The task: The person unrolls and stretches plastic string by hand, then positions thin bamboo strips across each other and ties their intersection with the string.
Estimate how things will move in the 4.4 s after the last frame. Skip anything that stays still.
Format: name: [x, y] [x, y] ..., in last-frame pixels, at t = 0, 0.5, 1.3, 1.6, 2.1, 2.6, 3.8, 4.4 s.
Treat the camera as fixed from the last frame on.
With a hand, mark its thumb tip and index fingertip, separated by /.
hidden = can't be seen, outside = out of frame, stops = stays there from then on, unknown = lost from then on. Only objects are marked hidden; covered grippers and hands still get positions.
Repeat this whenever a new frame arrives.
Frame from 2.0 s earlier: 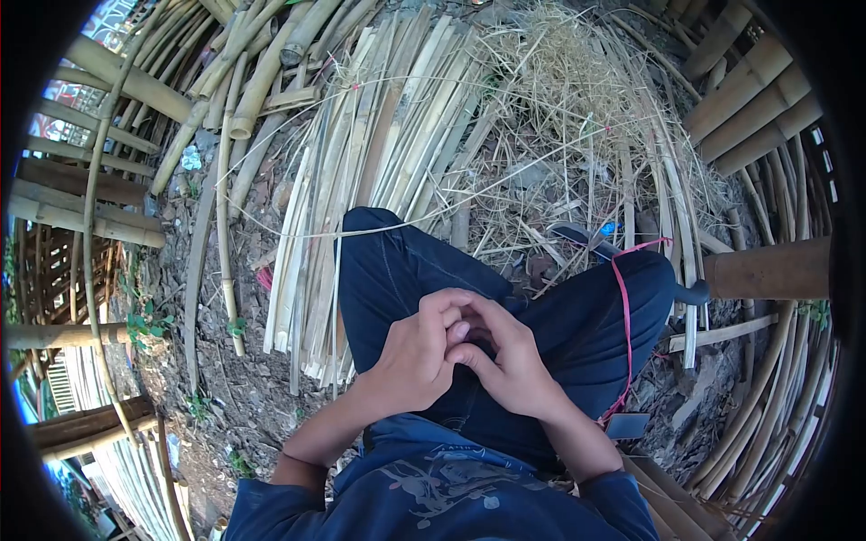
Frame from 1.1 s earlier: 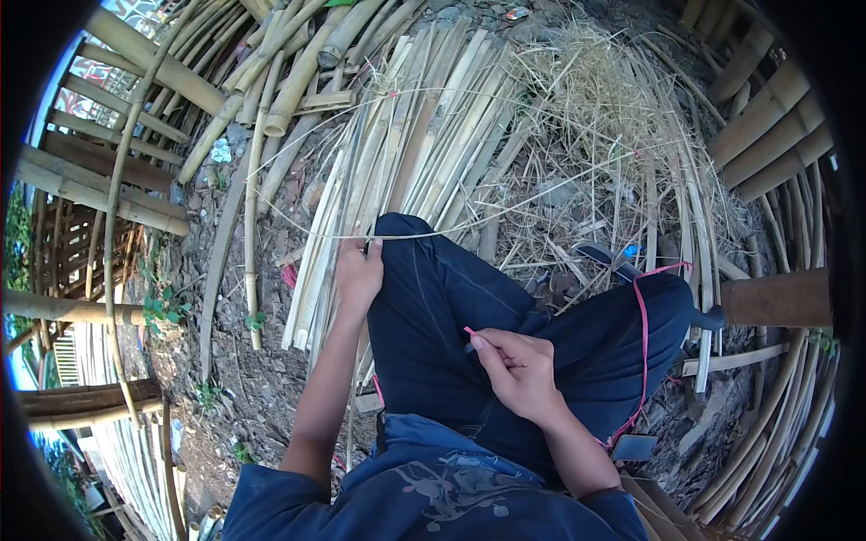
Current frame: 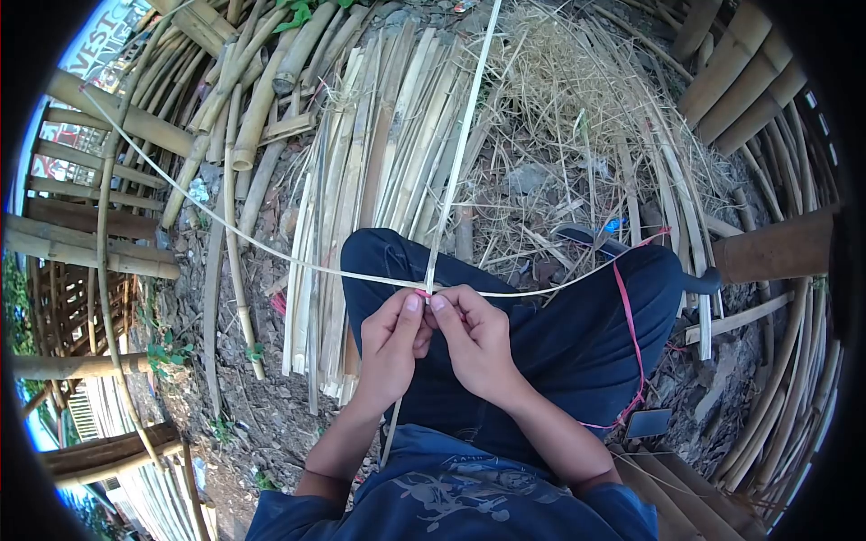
pink plastic string: [424, 293] [436, 302] [430, 301] [433, 309] [438, 312] [442, 313] [438, 274] [439, 273]
right hand: [440, 301]/[429, 305] [442, 302]/[438, 306] [450, 306]/[439, 310] [449, 308]/[427, 304] [443, 310]/[446, 339] [444, 308]/[428, 308] [453, 299]/[453, 286] [454, 296]/[452, 285]

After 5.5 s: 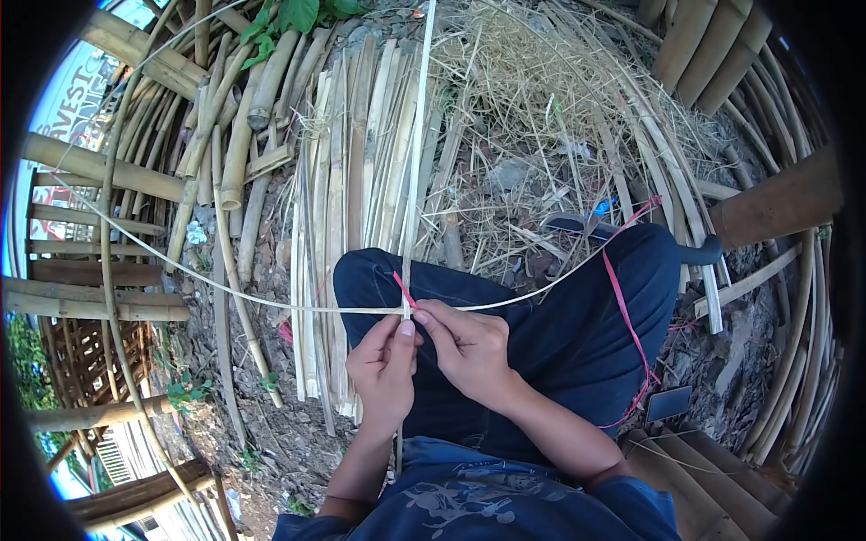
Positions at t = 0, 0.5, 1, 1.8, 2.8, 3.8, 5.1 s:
thin bamboo kite frame: [413, 203] [414, 205] [417, 205] [417, 208] [419, 208] [464, 214] [403, 198]
pink plastic string: [407, 293] [405, 320] [410, 326] [409, 328] [421, 314] [501, 368] [600, 301]
left hand: [406, 324]/[410, 311] [402, 327]/[415, 320] [397, 320]/[416, 339] [386, 322]/[417, 337] [392, 317]/[412, 319] [413, 325]/[428, 331] [390, 302]/[399, 307]
right hand: [426, 314]/[423, 304] [420, 316]/[412, 315] [420, 322]/[417, 320] [429, 325]/[422, 316] [443, 344]/[449, 320] [415, 266]/[399, 269] unknown

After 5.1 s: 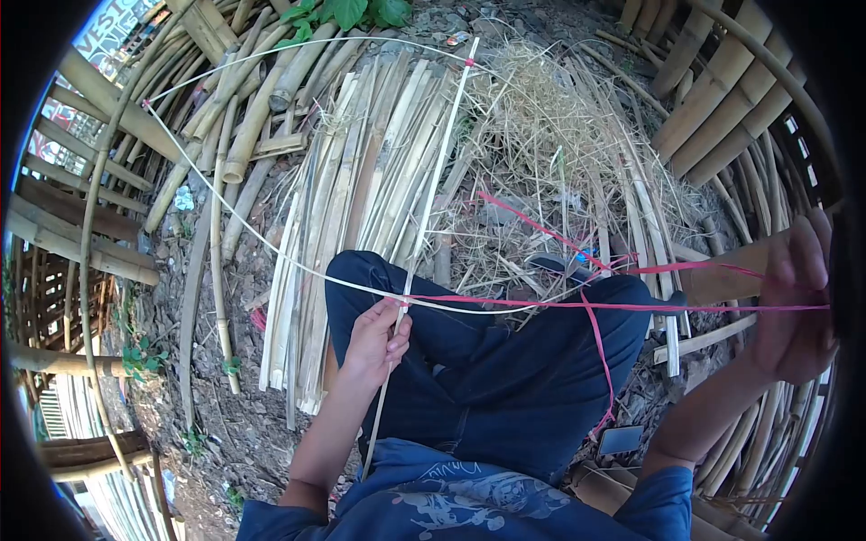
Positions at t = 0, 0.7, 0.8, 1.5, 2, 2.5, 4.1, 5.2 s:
thin bamboo kite frame: [428, 210] [423, 216] [422, 216] [309, 202] [271, 193] [280, 194] hidden [387, 172]
pink plastic string: [609, 306] [592, 306] [595, 301] [543, 337] [484, 346] [510, 350] [425, 181] [443, 186]
left hand: [396, 301]/[403, 307] [393, 303]/[402, 307] [392, 302]/[400, 306] [308, 289]/[319, 287] [270, 272]/[278, 271] [280, 269]/[286, 267] unknown

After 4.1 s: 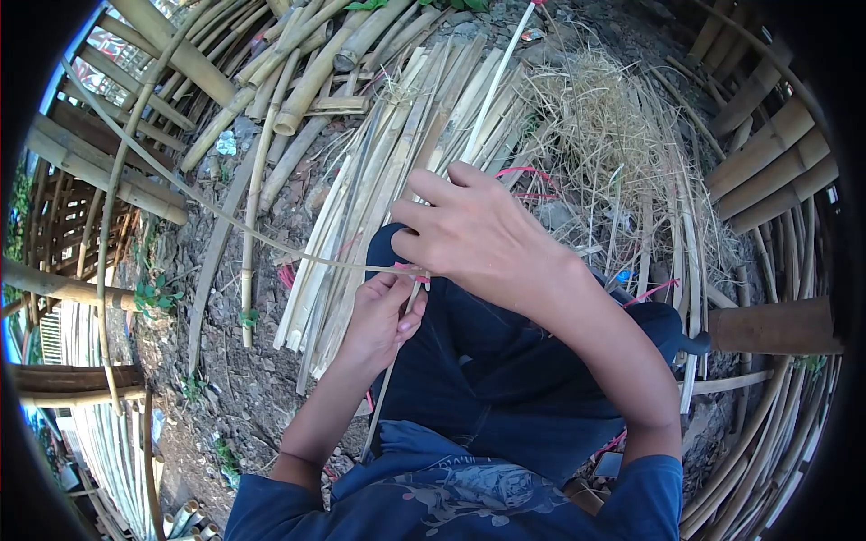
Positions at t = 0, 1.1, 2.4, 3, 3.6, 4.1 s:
thin bamboo kite frame: hidden [472, 153] [473, 154] [473, 154] [461, 167] [450, 176]
pink plastic string: [525, 172] [533, 180] [530, 187] [531, 199] [510, 243] [537, 313]
right hand: [428, 258]/[432, 249] [431, 256]/[439, 253] [434, 263]/[444, 259] [441, 263]/[439, 257] [501, 404]/[502, 390] outside/[605, 537]

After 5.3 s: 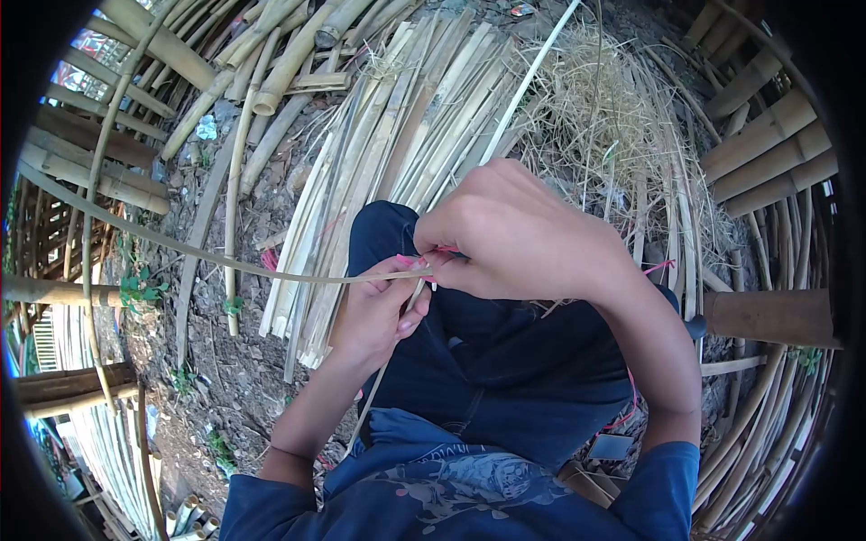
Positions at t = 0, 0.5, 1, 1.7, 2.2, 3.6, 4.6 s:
thin bamboo kite frame: [487, 156] [505, 150] [509, 148] [511, 148] [512, 153] [507, 160] [495, 154]
pink plastic string: [430, 264] [431, 275] [435, 280] [434, 280] [436, 283] [435, 280] [431, 276]
right hand: [451, 259]/[458, 245] [454, 260]/[465, 249] [460, 262]/[467, 249] [448, 264]/[451, 250] [455, 271]/[445, 256] [451, 266]/[455, 259] [463, 258]/[452, 252]

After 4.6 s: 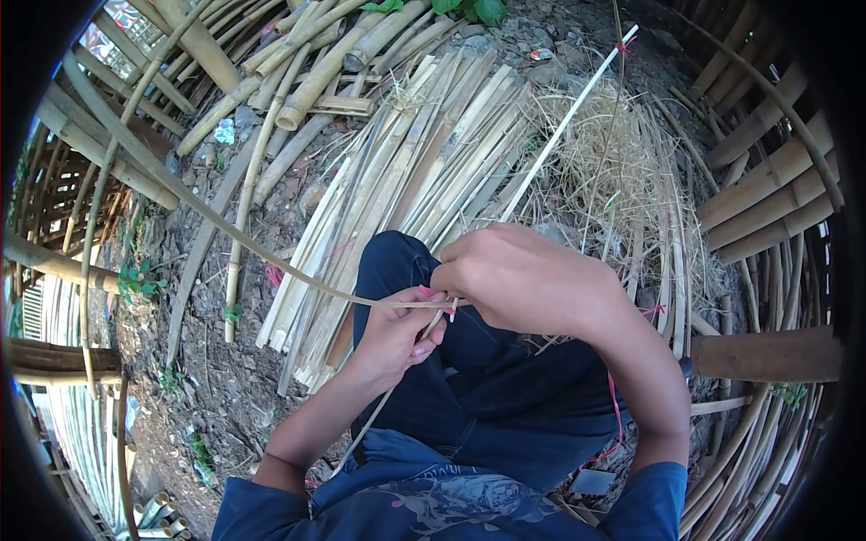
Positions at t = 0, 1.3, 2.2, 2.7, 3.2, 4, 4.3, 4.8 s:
thin bamboo kite frame: [514, 203] [501, 201] [483, 197] [485, 197] [477, 193] [468, 201] [475, 215] [508, 226]
pink plastic string: [448, 307] [488, 255] [543, 282] [546, 279] [590, 328] [566, 348] [534, 286] [516, 268]
left hand: [439, 303]/[450, 308] [431, 296]/[441, 307] [425, 291]/[435, 299] [426, 290]/[436, 299] [424, 293]/[434, 300] [419, 289]/[433, 295] [426, 295]/[437, 301] [444, 303]/[454, 307]
right hand: [481, 294]/[472, 287] [501, 289]/[506, 297] [545, 311]/[531, 328] [562, 310]/[540, 346] [701, 498]/[650, 440] outside [527, 342]/[528, 334] [489, 316]/[490, 305]

